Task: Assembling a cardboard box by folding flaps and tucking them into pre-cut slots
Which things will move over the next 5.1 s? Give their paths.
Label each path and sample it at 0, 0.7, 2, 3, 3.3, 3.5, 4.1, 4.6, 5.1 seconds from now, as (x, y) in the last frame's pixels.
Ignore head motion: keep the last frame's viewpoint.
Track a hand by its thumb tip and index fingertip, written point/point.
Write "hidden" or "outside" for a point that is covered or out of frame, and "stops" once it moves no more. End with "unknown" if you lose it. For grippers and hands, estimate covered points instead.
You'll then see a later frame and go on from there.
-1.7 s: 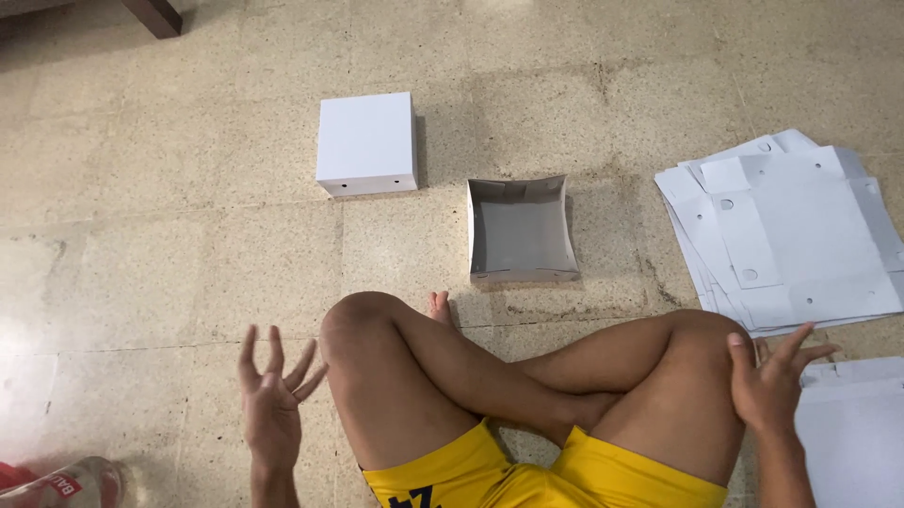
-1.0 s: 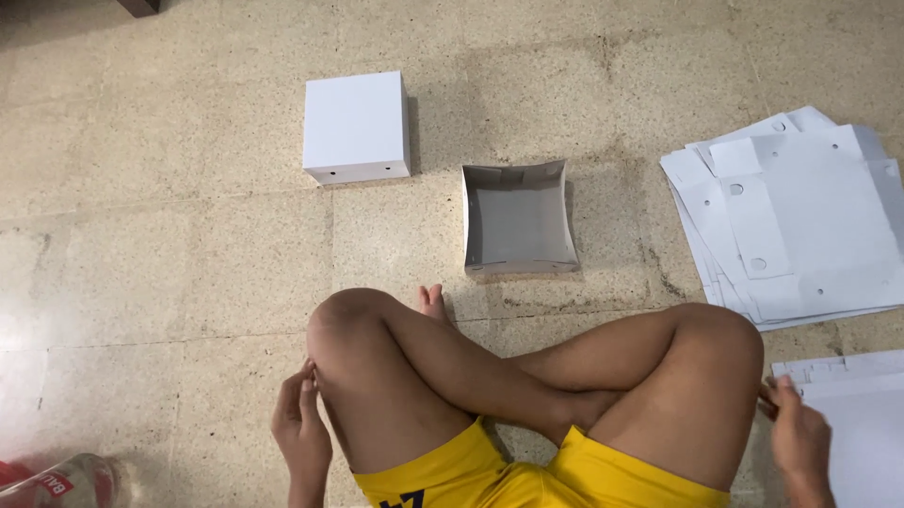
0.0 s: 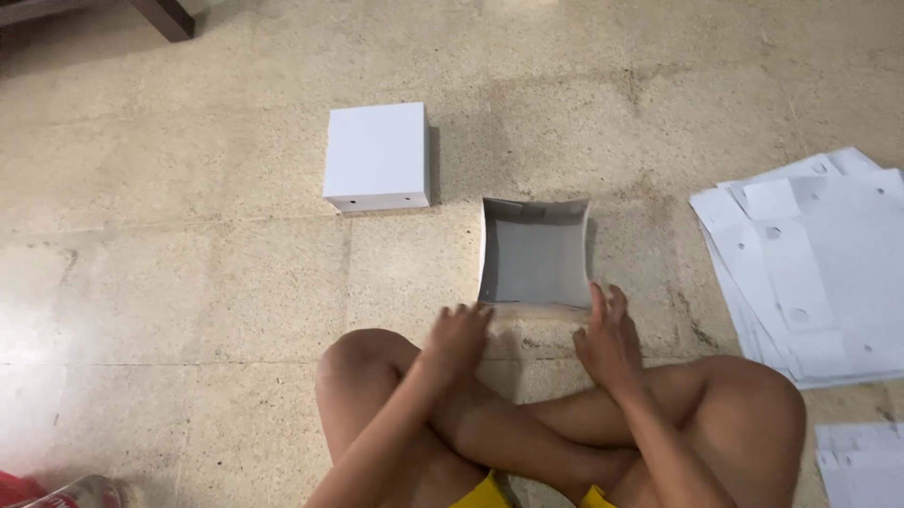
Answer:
left hand: (485, 335)/(487, 313) (503, 321)/(514, 304) (499, 312)/(486, 290) (508, 315)/(492, 283) (509, 319)/(490, 274) (509, 308)/(495, 275) (506, 314)/(481, 269) (507, 313)/(495, 280) (507, 318)/(484, 278)
right hand: (586, 335)/(603, 286) (567, 306)/(574, 296) (573, 309)/(596, 273) (570, 313)/(598, 276) (569, 313)/(597, 271) (576, 311)/(591, 274) (577, 312)/(616, 271) (581, 316)/(589, 276) (585, 319)/(612, 274)

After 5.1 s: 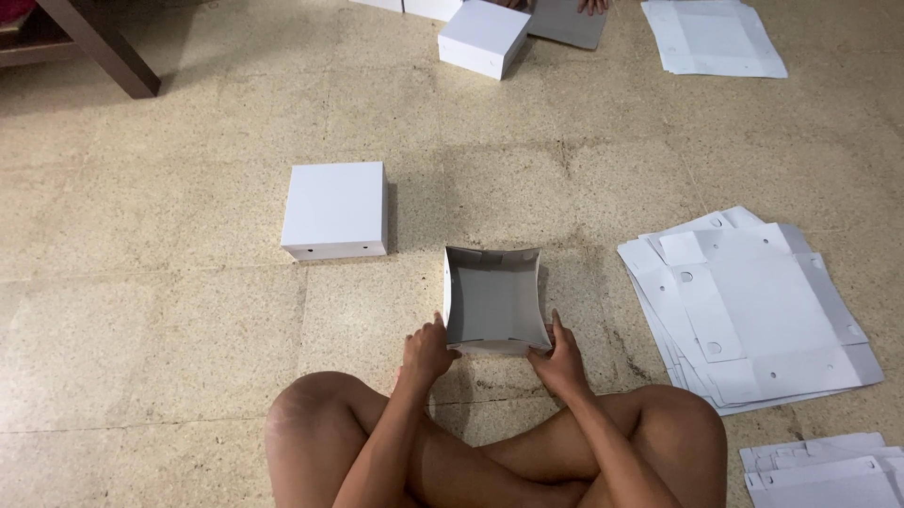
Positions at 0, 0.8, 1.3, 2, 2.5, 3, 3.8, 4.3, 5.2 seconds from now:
open white cardboard box with gray interior: (494, 301) (493, 298) (492, 303) (491, 297) (496, 281) (495, 280) (476, 284) (486, 295) (495, 314)
left hand: (460, 355)/(438, 317) (462, 346)/(444, 319) (457, 348)/(444, 324) (456, 339)/(450, 328) (463, 328)/(439, 341) (487, 327)/(465, 343) (473, 326)/(438, 324) (457, 336)/(435, 318) (443, 349)/(439, 350)
right hand: (531, 351)/(553, 309) (526, 346)/(540, 308) (525, 348)/(531, 317) (531, 336)/(540, 315) (542, 326)/(567, 308) (552, 339)/(589, 309) (552, 340)/(535, 351) (551, 324)/(556, 308) (536, 346)/(548, 342)

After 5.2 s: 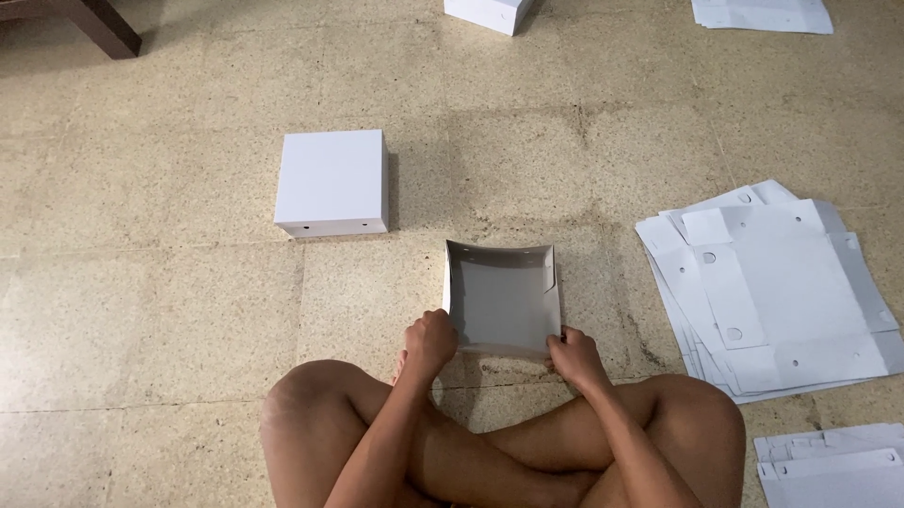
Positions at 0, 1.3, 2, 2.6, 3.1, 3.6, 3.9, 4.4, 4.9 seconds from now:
open white cardboard box with gray interior: (501, 299) (500, 288) (523, 260) (497, 280) (502, 302) (501, 295) (496, 280) (501, 303) (496, 278)
left hand: (447, 334)/(442, 335) (446, 327)/(443, 332) (461, 301)/(458, 278) (458, 318)/(452, 330) (452, 334)/(445, 339) (449, 330)/(447, 335) (450, 315)/(444, 328) (451, 342)/(446, 341) (447, 324)/(442, 299)
right hand: (546, 336)/(558, 329) (555, 332)/(557, 333) (566, 307)/(566, 303) (545, 315)/(560, 305) (535, 336)/(553, 319) (539, 330)/(553, 317) (543, 311)/(558, 302) (546, 336)/(557, 331) (545, 318)/(556, 309)

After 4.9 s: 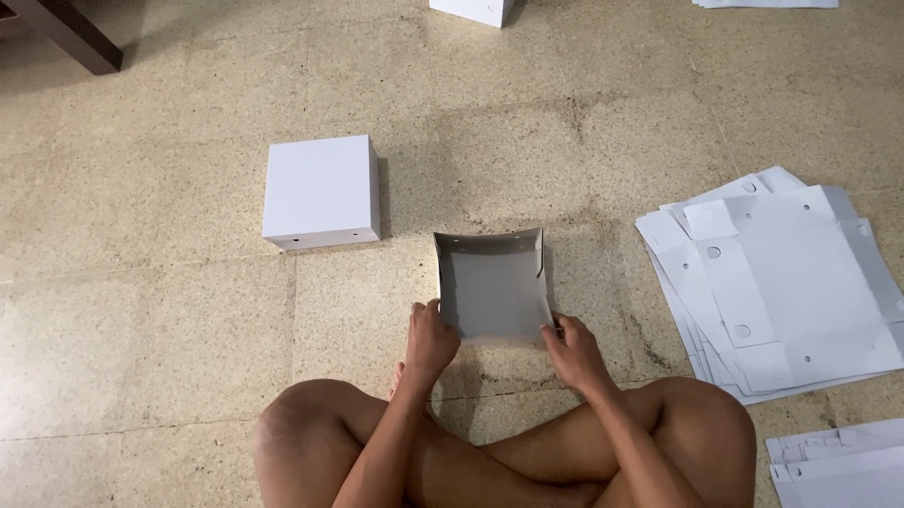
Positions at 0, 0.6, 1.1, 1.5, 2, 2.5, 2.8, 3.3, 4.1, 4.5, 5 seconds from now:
open white cardboard box with gray interior: (492, 285) (486, 293) (497, 305) (497, 303) (498, 305) (497, 305) (497, 305) (496, 303) (492, 295) (497, 303) (495, 287)
left hand: (443, 334)/(437, 308) (451, 324)/(427, 293) (443, 345)/(441, 342) (443, 345)/(444, 345) (448, 349)/(443, 350) (446, 347)/(444, 348) (445, 345)/(443, 347) (445, 343)/(444, 346) (447, 341)/(446, 345) (448, 344)/(447, 347) (467, 309)/(437, 297)
right hand: (543, 325)/(555, 314) (534, 334)/(545, 321) (552, 337)/(557, 351) (553, 339)/(557, 367) (550, 339)/(560, 370) (552, 339)/(559, 370) (553, 339)/(558, 369) (556, 335)/(559, 366) (554, 332)/(556, 360) (552, 335)/(559, 368) (543, 326)/(555, 309)

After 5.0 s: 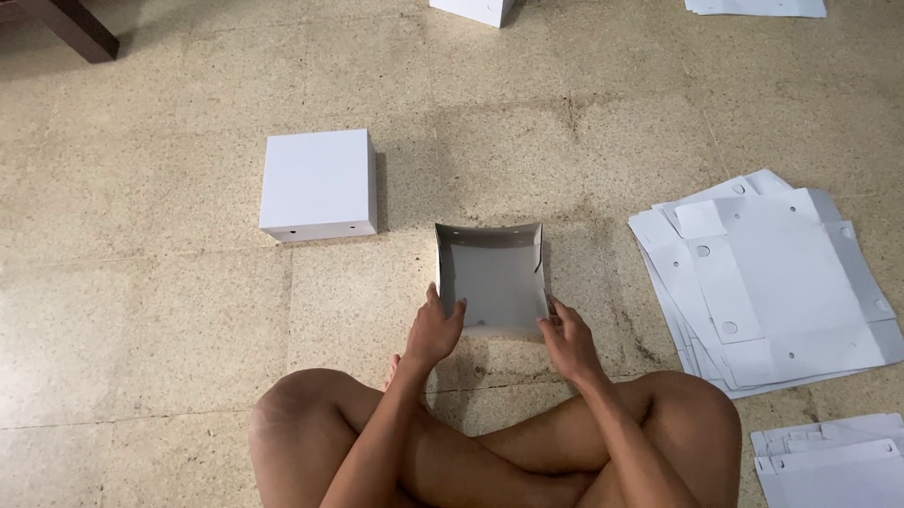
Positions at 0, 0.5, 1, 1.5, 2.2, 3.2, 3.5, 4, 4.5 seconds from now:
open white cardboard box with gray interior: (490, 279) (488, 279) (484, 286) (488, 281) (490, 281) (495, 272) (495, 275) (495, 273) (485, 298)
left hand: (463, 301)/(432, 289) (449, 334)/(433, 292) (447, 330)/(440, 302) (446, 337)/(411, 291) (453, 324)/(443, 312) (461, 333)/(429, 294) (463, 339)/(447, 316) (464, 308)/(434, 307) (432, 338)/(432, 335)
right hand: (537, 317)/(548, 302) (527, 336)/(549, 294) (520, 333)/(528, 297) (522, 339)/(556, 295) (525, 330)/(535, 294) (527, 337)/(570, 296) (524, 341)/(543, 304) (510, 339)/(548, 300) (528, 332)/(542, 317)

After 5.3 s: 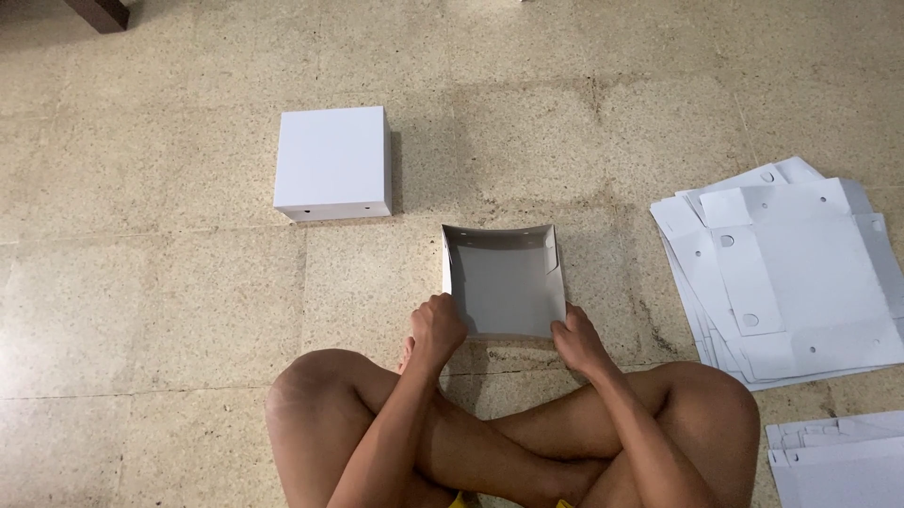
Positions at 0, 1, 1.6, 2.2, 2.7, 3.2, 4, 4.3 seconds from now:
open white cardboard box with gray interior: (503, 284) (512, 253) (510, 243) (511, 243) (512, 244) (508, 245) (495, 256) (493, 253)
left hand: (451, 324)/(449, 323) (478, 304)/(461, 281) (465, 287)/(428, 266) (473, 288)/(463, 283) (473, 290)/(467, 278) (481, 301)/(471, 310) (485, 296)/(465, 306) (464, 295)/(455, 303)
right hand: (553, 322)/(558, 301) (547, 303)/(565, 276) (548, 303)/(591, 280) (553, 313)/(599, 287) (553, 312)/(597, 285) (560, 312)/(583, 292) (565, 320)/(538, 323) (567, 312)/(575, 293)

